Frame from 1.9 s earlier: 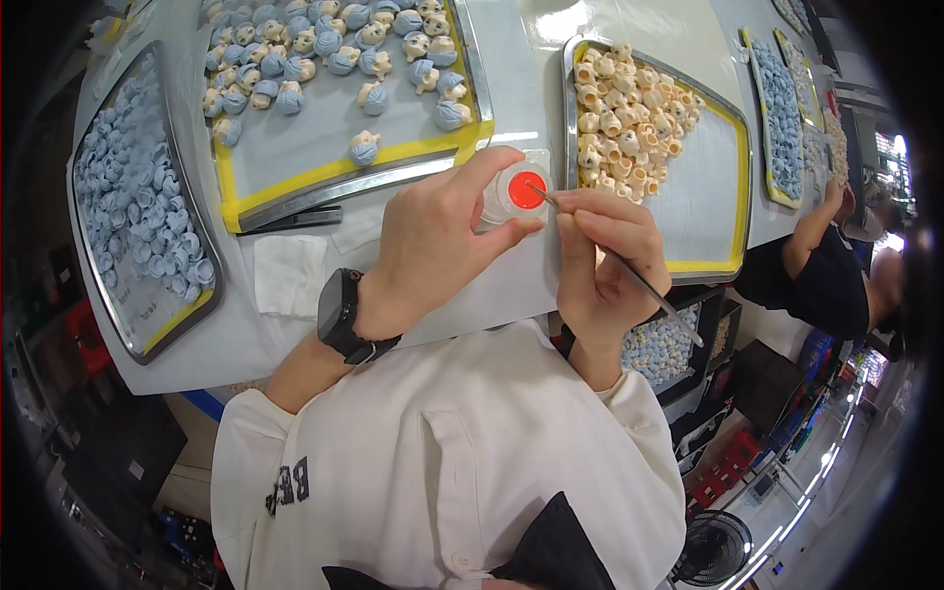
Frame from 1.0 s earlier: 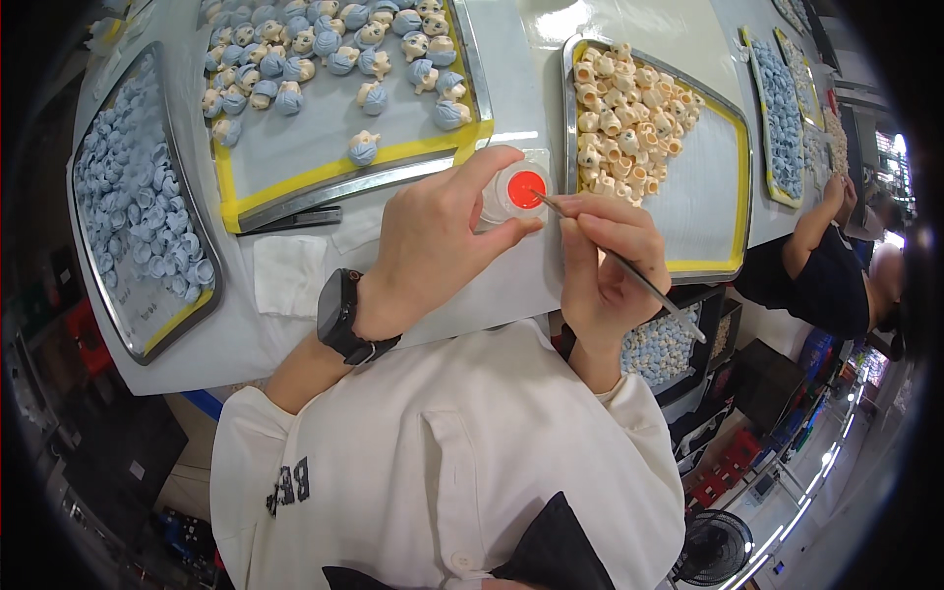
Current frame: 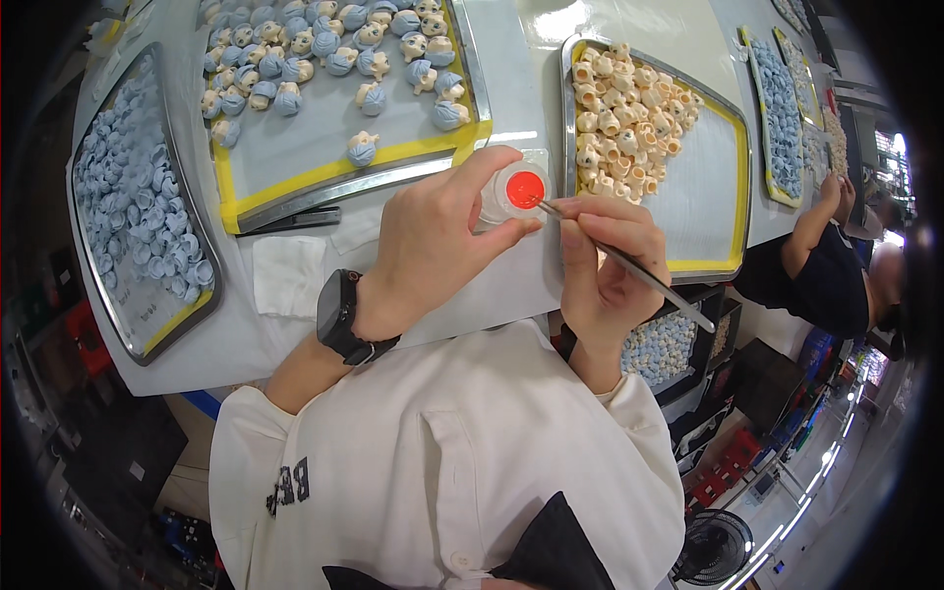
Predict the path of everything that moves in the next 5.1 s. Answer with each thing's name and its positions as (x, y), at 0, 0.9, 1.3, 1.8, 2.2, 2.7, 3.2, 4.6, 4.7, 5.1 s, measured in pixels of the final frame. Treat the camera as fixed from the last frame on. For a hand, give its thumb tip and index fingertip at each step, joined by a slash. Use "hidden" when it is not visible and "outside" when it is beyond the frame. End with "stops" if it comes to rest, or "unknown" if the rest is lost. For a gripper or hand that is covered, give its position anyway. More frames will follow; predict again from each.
right hand: (559, 220)/(585, 220) (568, 218)/(593, 219) (555, 213)/(575, 213) (562, 214)/(585, 213) (553, 213)/(572, 210) (566, 215)/(590, 214) (554, 212)/(566, 208) (553, 222)/(582, 223) (551, 218)/(580, 218) (550, 219)/(567, 215)

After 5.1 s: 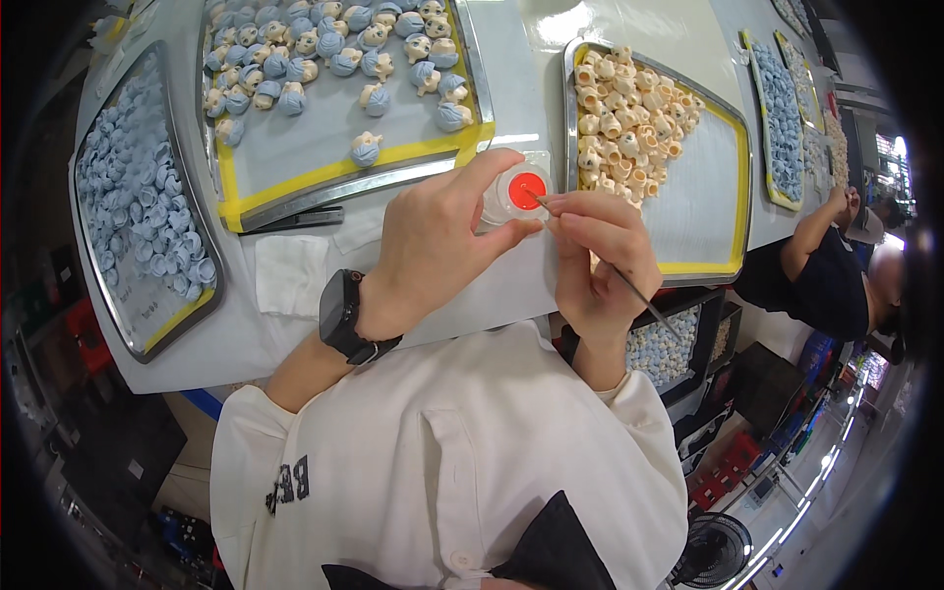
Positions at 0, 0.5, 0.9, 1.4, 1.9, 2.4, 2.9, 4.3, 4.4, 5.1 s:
metal tweezers: (606, 264) (613, 267) (615, 249) (626, 252) (625, 239) (631, 232) (642, 229) (630, 231) stops
small clear bottle with red center: (519, 193) (518, 192) (519, 193) (520, 193) (519, 194) (521, 193) (520, 192) (510, 213) stops
right hand: (551, 221)/(568, 217) (554, 224)/(582, 225) (557, 215)/(576, 212) (563, 217)/(583, 218) (562, 213)/(581, 208) (565, 202)/(585, 198) (564, 201)/(587, 198) (562, 225)/(584, 215) (567, 226)/(590, 214) (556, 225)/(575, 216)

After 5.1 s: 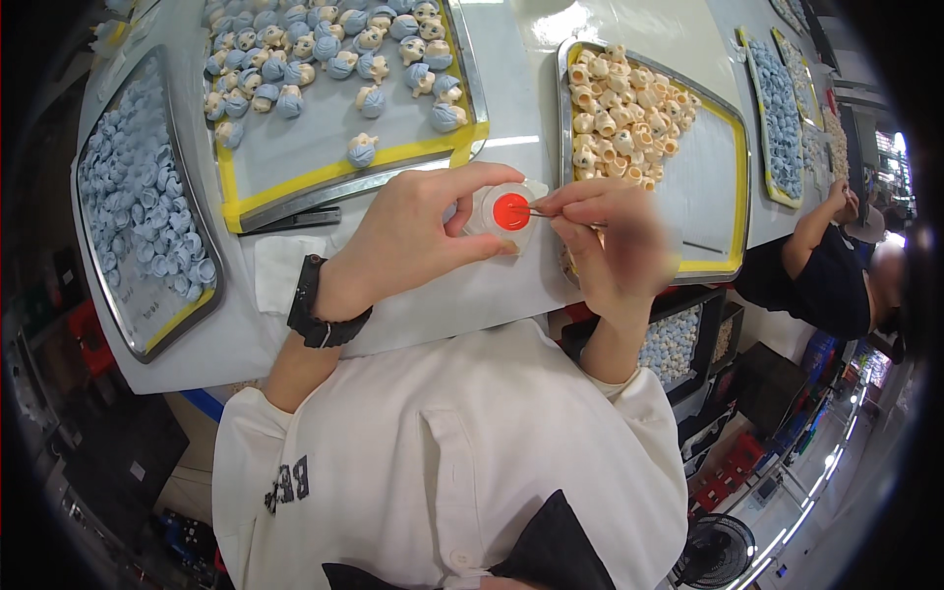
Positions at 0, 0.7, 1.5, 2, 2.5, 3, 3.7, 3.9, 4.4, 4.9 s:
metal tweezers: (622, 227) (626, 236) (611, 249) (625, 249) (600, 262) (608, 272) (606, 259) (601, 264) (630, 240) (606, 255)
right hand: (551, 222)/(568, 212) (556, 224)/(577, 217) (544, 228)/(557, 225) (552, 226)/(573, 224) (538, 229)/(554, 227) (540, 235)/(562, 238) (540, 226)/(556, 225) (539, 229)/(554, 231) (561, 219)/(587, 216) (537, 230)/(557, 224)

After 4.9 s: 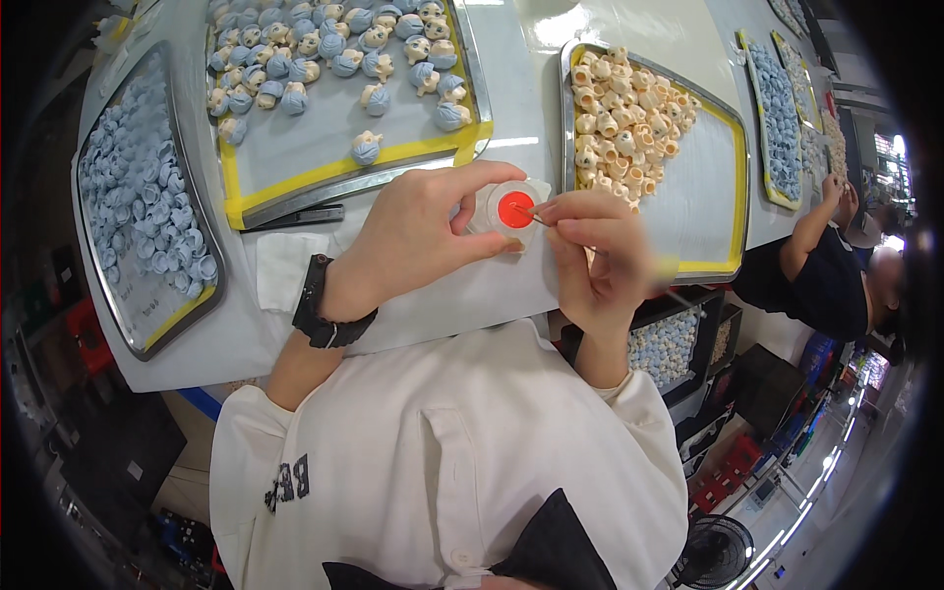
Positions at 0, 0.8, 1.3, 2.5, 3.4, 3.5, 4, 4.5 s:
metal tweezers: (609, 254) (590, 287) (588, 282) (590, 278) (609, 258) stops
right hand: (541, 229)/(561, 223) (542, 240)/(556, 242) (525, 240)/(550, 235) (532, 239)/(546, 228) (539, 232)/(566, 219) (535, 233)/(561, 220) (539, 232)/(555, 221) (538, 229)/(551, 224)

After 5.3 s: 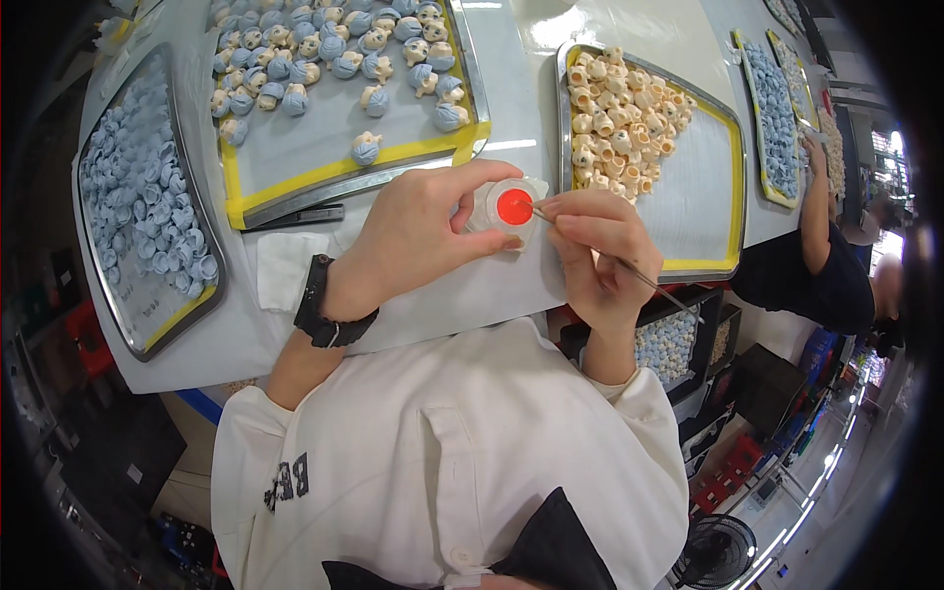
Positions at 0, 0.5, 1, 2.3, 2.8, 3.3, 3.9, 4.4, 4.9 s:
right hand: (546, 227)/(565, 220) (542, 229)/(560, 222) (543, 232)/(567, 225) (539, 221)/(574, 217) (548, 213)/(582, 221) (540, 228)/(580, 232) (544, 244)/(584, 233) (542, 241)/(576, 243) (550, 238)/(577, 248)

